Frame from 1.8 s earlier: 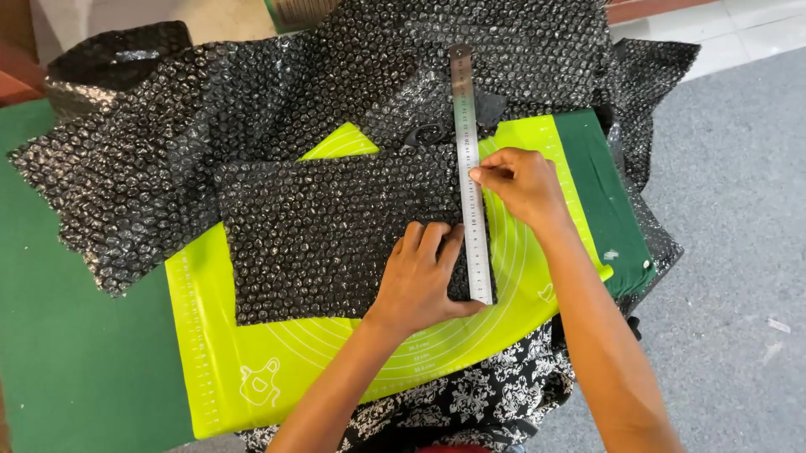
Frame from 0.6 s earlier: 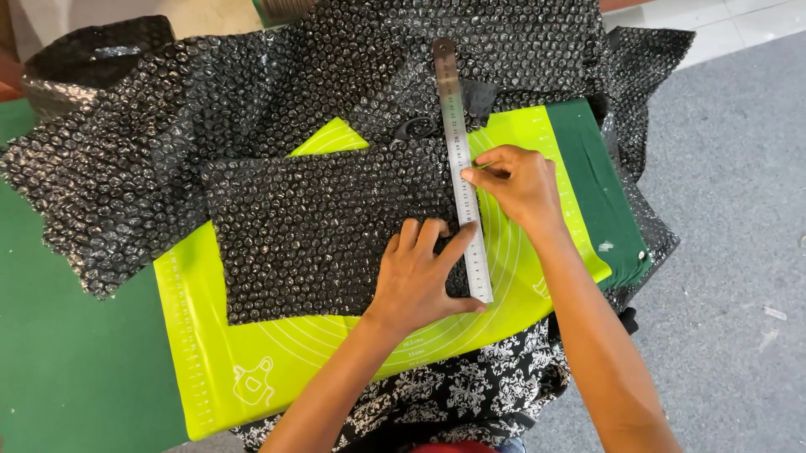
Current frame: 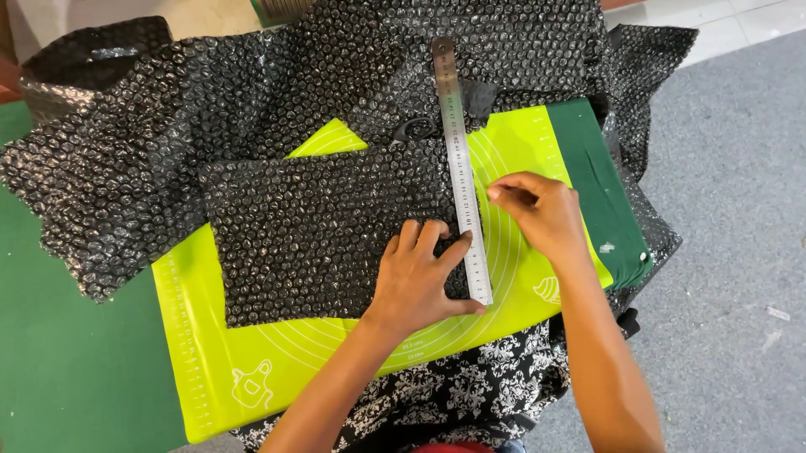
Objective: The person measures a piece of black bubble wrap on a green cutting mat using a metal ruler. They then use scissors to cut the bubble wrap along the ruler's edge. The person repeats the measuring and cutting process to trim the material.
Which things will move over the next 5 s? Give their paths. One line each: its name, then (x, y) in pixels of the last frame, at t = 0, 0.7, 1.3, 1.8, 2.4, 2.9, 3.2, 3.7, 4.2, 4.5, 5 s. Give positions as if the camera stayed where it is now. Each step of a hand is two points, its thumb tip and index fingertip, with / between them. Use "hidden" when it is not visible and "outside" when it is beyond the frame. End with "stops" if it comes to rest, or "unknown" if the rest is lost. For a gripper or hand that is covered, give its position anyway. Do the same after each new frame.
metal ruler: (462, 172) (461, 174) (462, 174) (463, 173) (504, 165) (523, 211) (510, 216) stops
rectangular black bubble wrap piece: (340, 234) (340, 234) (340, 234) (340, 234) (340, 234) (341, 235) (369, 228) (399, 224) (445, 268) (441, 287) (487, 86)
long black bubble wrap strip: (227, 122) (227, 122) (227, 122) (227, 122) (227, 122) (227, 122) (227, 122) (227, 122) (232, 130) (213, 169) (183, 175)
left hand: (476, 302)/(469, 238) (475, 303)/(468, 238) (475, 305)/(466, 237) (474, 306)/(468, 238) (464, 311)/(446, 255) (439, 268)/(433, 270) (449, 298)/(455, 292) (302, 151)/(308, 131) (376, 129)/(383, 121) (344, 228)/(355, 204) (341, 134)/(316, 89)
right hand: (491, 193)/(489, 186) (458, 192)/(480, 191) (465, 188)/(478, 186) (460, 182)/(475, 188) (502, 182)/(508, 190) (516, 232)/(525, 235) (511, 221)/(505, 216) (481, 212)/(489, 218) (542, 231)/(530, 213) (544, 210)/(533, 194) outside

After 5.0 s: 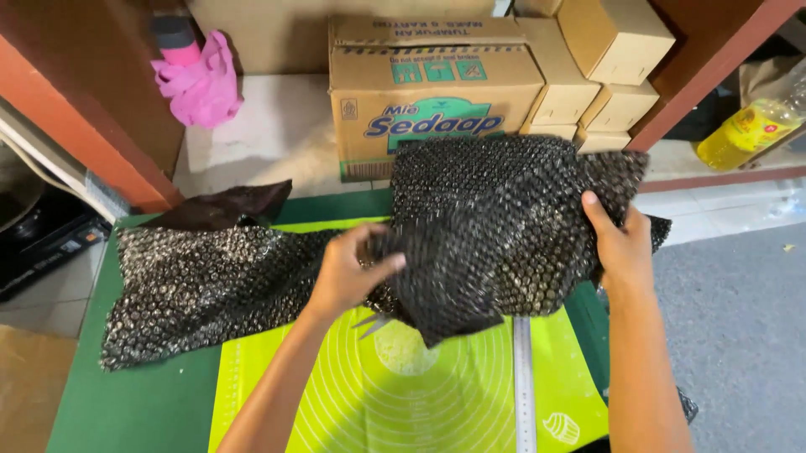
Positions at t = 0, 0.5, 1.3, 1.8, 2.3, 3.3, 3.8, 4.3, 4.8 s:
metal ruler: (523, 365) (523, 365) (523, 365) (523, 365) (532, 350) (525, 364) (515, 395) (501, 387) (501, 387)
rectangular black bubble wrap piece: (504, 245) (487, 193) stops
long black bubble wrap strip: (258, 279) (258, 279) (258, 279) (258, 279) (279, 281) (345, 315) (369, 333) (433, 316) (436, 307)
left hand: (402, 263)/(389, 233) (423, 166)/(396, 150) (412, 198)/(395, 172) (426, 370)/(424, 308) (413, 346)/(409, 318) (511, 353)/(509, 342) (503, 382)/(492, 309) (298, 339)/(313, 337) (354, 354)/(359, 349)
right hand: (577, 189)/(582, 196) (559, 186)/(568, 197) (559, 187)/(584, 178) (509, 318)/(535, 326) (516, 315)/(537, 321) (530, 339)/(545, 341) (527, 336)/(539, 337) (565, 277)/(582, 299) (380, 367)/(383, 294)

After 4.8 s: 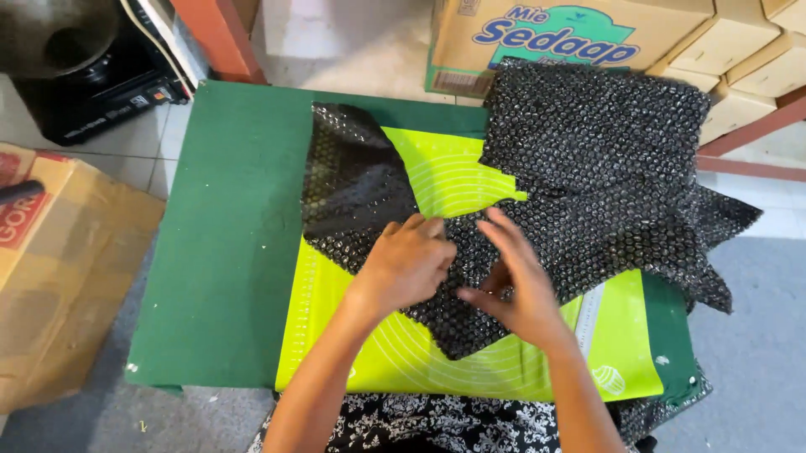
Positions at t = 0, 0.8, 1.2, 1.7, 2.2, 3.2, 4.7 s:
long black bubble wrap strip: (529, 245) (544, 260) (522, 222) (535, 263) (534, 266) (491, 242) (492, 211)
left hand: (438, 273)/(443, 269) (381, 225)/(384, 199) (401, 146)/(417, 115) (406, 271)/(346, 238) (388, 266)/(350, 236) (290, 243)/(274, 225) (471, 300)/(473, 268)
right hand: (466, 292)/(486, 222) (617, 224)/(624, 220) (614, 185)/(623, 171) (600, 194)/(623, 163) (621, 297)/(639, 253) (610, 255)/(618, 247) (587, 273)/(610, 270)

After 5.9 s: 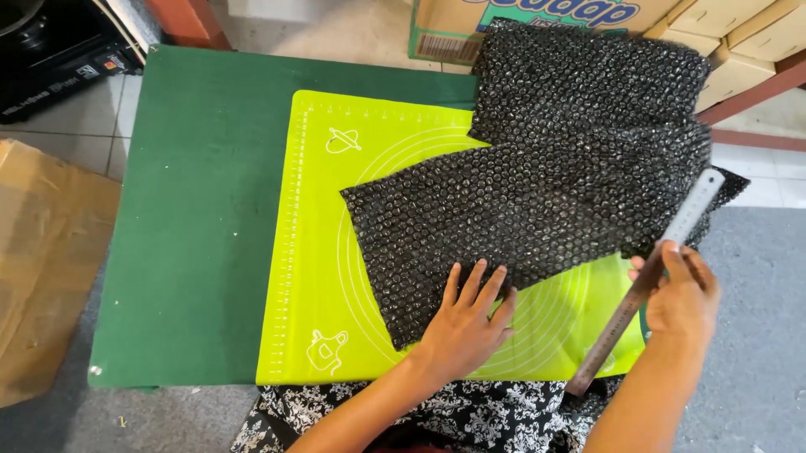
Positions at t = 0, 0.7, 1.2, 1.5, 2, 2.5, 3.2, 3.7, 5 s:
metal ruler: (646, 282) (562, 270) (456, 260) (457, 261) (444, 235) (386, 204) (337, 218) (335, 226) (337, 225)
left hand: (514, 329)/(513, 292) (393, 233)/(361, 184) (376, 215)/(364, 207) (371, 204)/(342, 176) (364, 194)/(353, 179) (385, 196)/(381, 203) (345, 230)/(336, 225) (358, 311)/(328, 260) (350, 222)/(319, 207)
right hand: (668, 245)/(667, 249) (577, 227)/(572, 236) (446, 208)/(447, 210) (450, 217)/(452, 210) (447, 189)/(446, 185) (395, 164)/(397, 163) (424, 211)/(426, 200) (426, 210)/(427, 199) (384, 325)/(377, 281)

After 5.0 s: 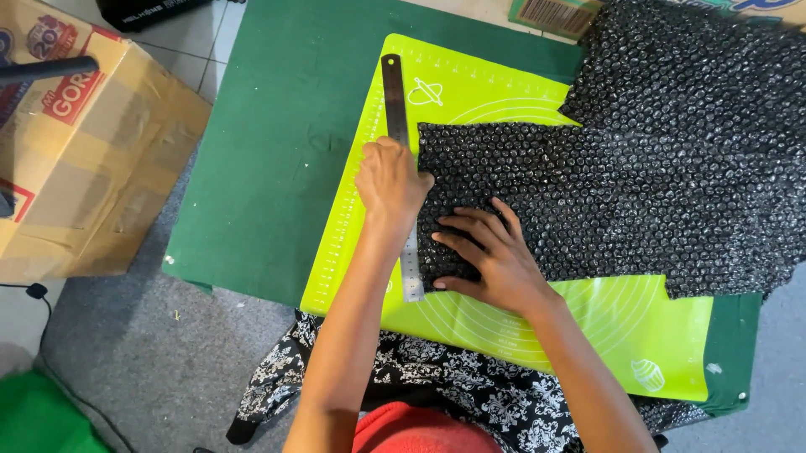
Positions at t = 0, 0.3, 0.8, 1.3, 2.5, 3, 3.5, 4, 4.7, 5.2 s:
metal ruler: (403, 177) (403, 179) (398, 176) (398, 173) (403, 174) (402, 177) (406, 180) (409, 182) (468, 157) (709, 186)
left hand: (415, 177)/(389, 156) (404, 177)/(385, 160) (377, 190)/(374, 151) (382, 189)/(388, 149) (389, 190)/(396, 154) (388, 184)/(397, 155) (409, 166)/(383, 151) (414, 163)/(389, 153) (479, 149)/(440, 118) (452, 187)/(430, 171)
right hand: (432, 282)/(435, 237) (431, 283)/(434, 236) (417, 206)/(438, 147) (426, 140)/(418, 123) (430, 147)/(418, 131) (433, 151)/(417, 127) (438, 182)/(430, 149) (414, 243)/(421, 221) (449, 219)/(439, 207) (668, 273)/(696, 259)

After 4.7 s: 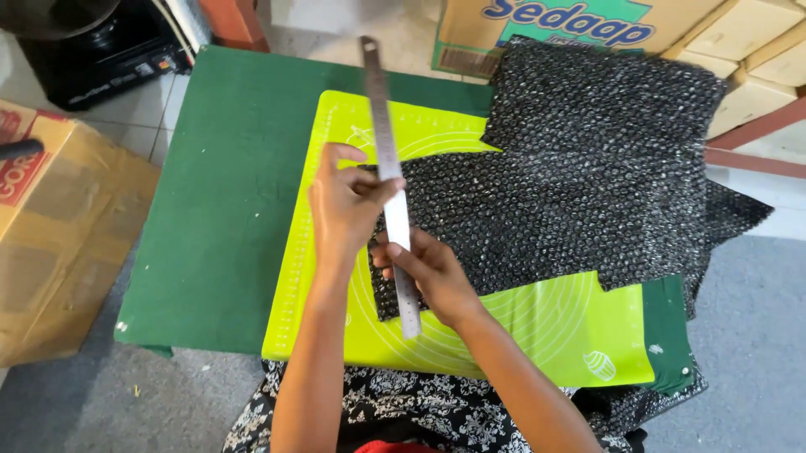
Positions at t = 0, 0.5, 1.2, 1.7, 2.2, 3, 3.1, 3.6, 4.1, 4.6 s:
metal ruler: (390, 189) (609, 188) (550, 227) (537, 235) (512, 206) (512, 201) (512, 190) (512, 197) stops
long black bubble wrap strip: (539, 220) (535, 221) (504, 224) (493, 217) (496, 220) (500, 212) (500, 212) (509, 207) (493, 218) (492, 224)
left hand: (401, 181)/(364, 158) (393, 217)/(371, 206) (329, 178)/(310, 168) (304, 197)/(279, 170) (303, 195)/(287, 169) (502, 317)/(497, 282) (503, 301)/(497, 275) (443, 249)/(439, 246) (441, 265)/(438, 262) (473, 286)/(473, 286)
right hand: (387, 246)/(379, 237) (595, 268)/(615, 252) (567, 294)/(578, 288) (550, 267)/(544, 259) (536, 259)/(526, 237) (547, 265)/(550, 252) (545, 272)/(548, 257) (540, 278)/(536, 275) (520, 300)/(524, 293) (546, 275)/(556, 260)

